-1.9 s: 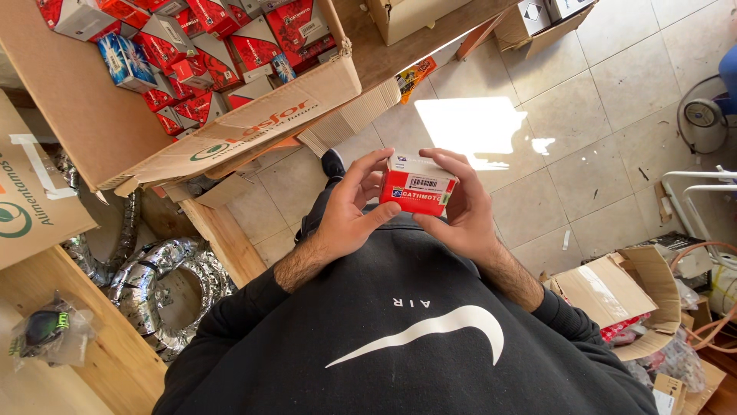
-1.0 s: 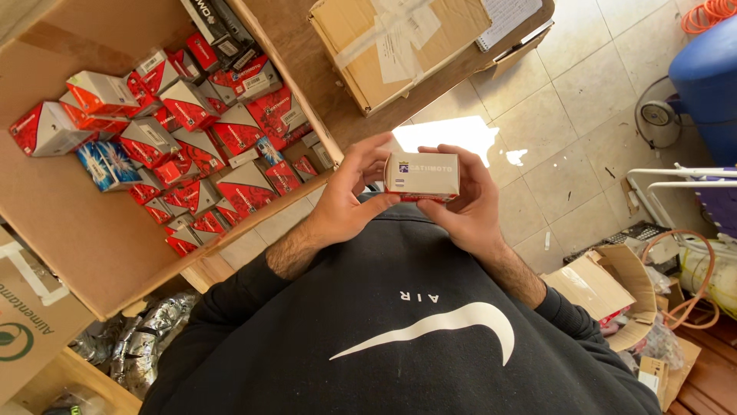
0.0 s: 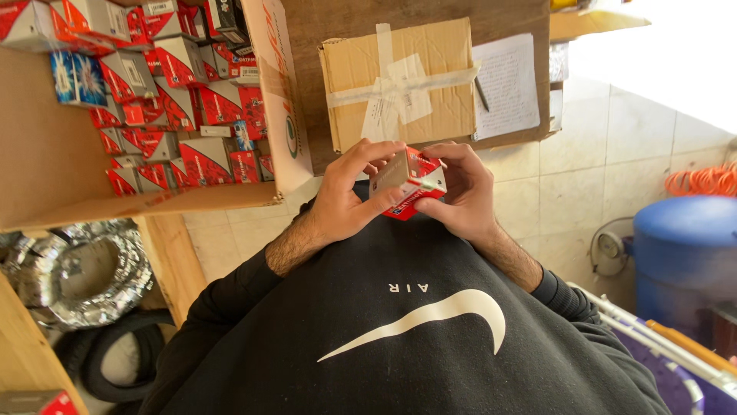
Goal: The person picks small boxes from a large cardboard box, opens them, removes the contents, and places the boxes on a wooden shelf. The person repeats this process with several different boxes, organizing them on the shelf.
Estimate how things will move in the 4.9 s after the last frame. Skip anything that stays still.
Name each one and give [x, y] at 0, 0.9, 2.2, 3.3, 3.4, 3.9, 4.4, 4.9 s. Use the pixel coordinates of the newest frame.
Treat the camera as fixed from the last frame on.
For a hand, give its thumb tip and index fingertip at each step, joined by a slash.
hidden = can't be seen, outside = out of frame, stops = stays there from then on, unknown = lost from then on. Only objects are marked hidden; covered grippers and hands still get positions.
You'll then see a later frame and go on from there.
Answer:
small red and white Catiimoto box: [408, 184] [435, 186] [212, 408] outside outside outside outside hidden
left hand: [404, 195]/[401, 142] [455, 218]/[425, 170] outside outside outside outside outside outside
right hand: [416, 206]/[430, 153] [458, 223]/[444, 156] outside outside outside outside outside [133, 370]/[143, 359]

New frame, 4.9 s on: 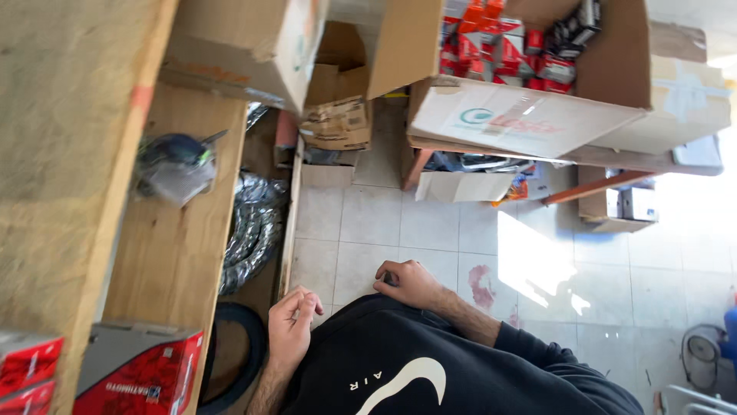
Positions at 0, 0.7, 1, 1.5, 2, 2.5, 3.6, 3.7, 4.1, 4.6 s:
small red and grey Catiimoto box: hidden [510, 54] [510, 54] [510, 54] [507, 58] [527, 40] [680, 106] [695, 115] outside outside
left hand: [311, 296]/[311, 321] [473, 195]/[466, 202] [507, 129]/[493, 126] [495, 88]/[468, 89] [488, 88]/[467, 92] [531, 40]/[513, 25] [644, 127]/[647, 100] [668, 133]/[667, 102] [726, 163]/outside [733, 141]/outside
right hand: [376, 285]/[379, 280] [480, 243]/[480, 242] [495, 178]/[495, 176] [517, 94]/[518, 93] [493, 76]/[519, 68] [534, 59]/[521, 58] [670, 130]/[679, 90] [688, 142]/[688, 107] outside/[709, 141] outside/[718, 124]

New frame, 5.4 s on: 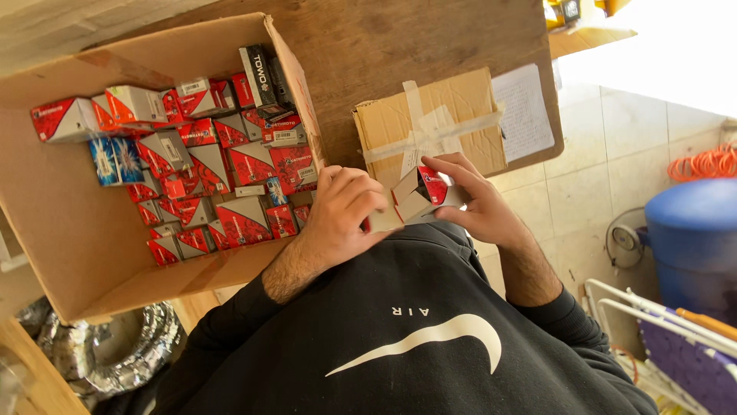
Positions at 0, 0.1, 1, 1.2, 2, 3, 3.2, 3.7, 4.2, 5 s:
small red and grey Catiimoto box: [426, 193] [437, 184] [489, 149] [484, 153] [468, 169] [467, 156] [469, 157] [476, 155] [458, 161] [445, 167]
black electronic module with white connector: hidden hidden [444, 164] [443, 172] [410, 185] [434, 178] [435, 178] [436, 178] [406, 162] [409, 168]
left hand: [404, 220]/[382, 211] [434, 228]/[401, 203] [451, 168]/[440, 180] [441, 171]/[441, 167] [429, 181]/[428, 164] [439, 174]/[444, 152] [439, 176]/[442, 151] [444, 175]/[446, 152] [397, 157]/[394, 132] [400, 166]/[398, 155]
right hand: [433, 218]/[426, 162] [430, 219]/[428, 152] [458, 173]/[462, 125] [454, 176]/[457, 129] [440, 195]/[452, 143] [443, 172]/[443, 159] [444, 172]/[445, 161] [445, 171]/[445, 162] [449, 181]/[426, 145] [421, 175]/[418, 141]

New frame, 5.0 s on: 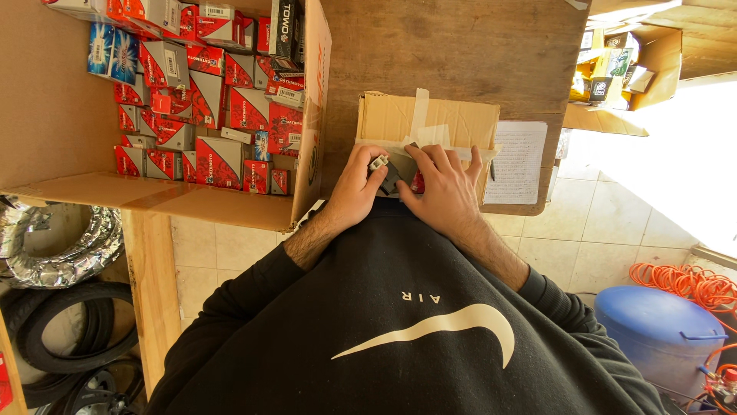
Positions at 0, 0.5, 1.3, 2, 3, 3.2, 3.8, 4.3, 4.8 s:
small red and grey Catiimoto box: [420, 180] [423, 183] [428, 179] [426, 173] [400, 208] [393, 210] [382, 218] [405, 198] [364, 264]
black electronic module with white connector: [391, 171] [394, 172] [415, 173] [413, 171] hidden hidden hidden hidden hidden
left hand: [384, 165]/[386, 155] [386, 163]/[382, 150] [412, 183]/[415, 164] [396, 184]/[384, 138] [391, 190]/[405, 172] [385, 192]/[381, 170] [379, 203]/[385, 191] [389, 217]/[386, 208] [345, 282]/[344, 267]
right hand: [400, 182]/[410, 149] [409, 202]/[417, 150] [411, 194]/[420, 147] [403, 187]/[444, 129] [404, 200]/[430, 164] [416, 181]/[415, 161] [403, 201]/[396, 198] [410, 220]/[418, 170] [362, 294]/[352, 250]

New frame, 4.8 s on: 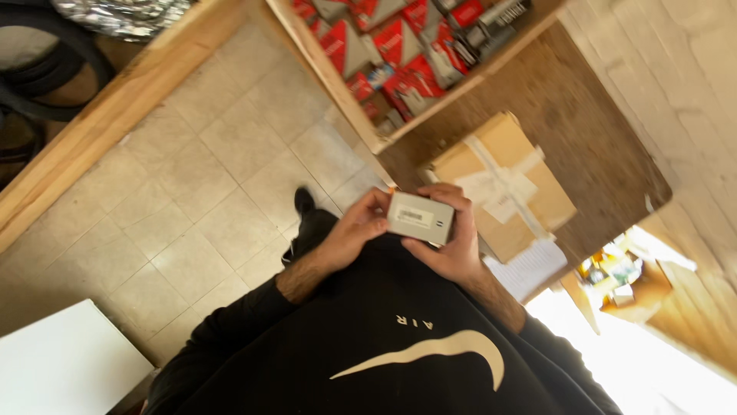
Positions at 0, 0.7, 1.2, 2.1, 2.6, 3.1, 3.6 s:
small red and grey Catiimoto box: [419, 218] [155, 247] [42, 193] outside outside outside outside
left hand: [388, 219]/[388, 211] [156, 277]/[136, 227] [59, 208]/[40, 178] outside outside outside outside
right hand: [399, 238]/[433, 197] [153, 258]/[145, 202] [49, 219]/[32, 166] outside outside outside outside

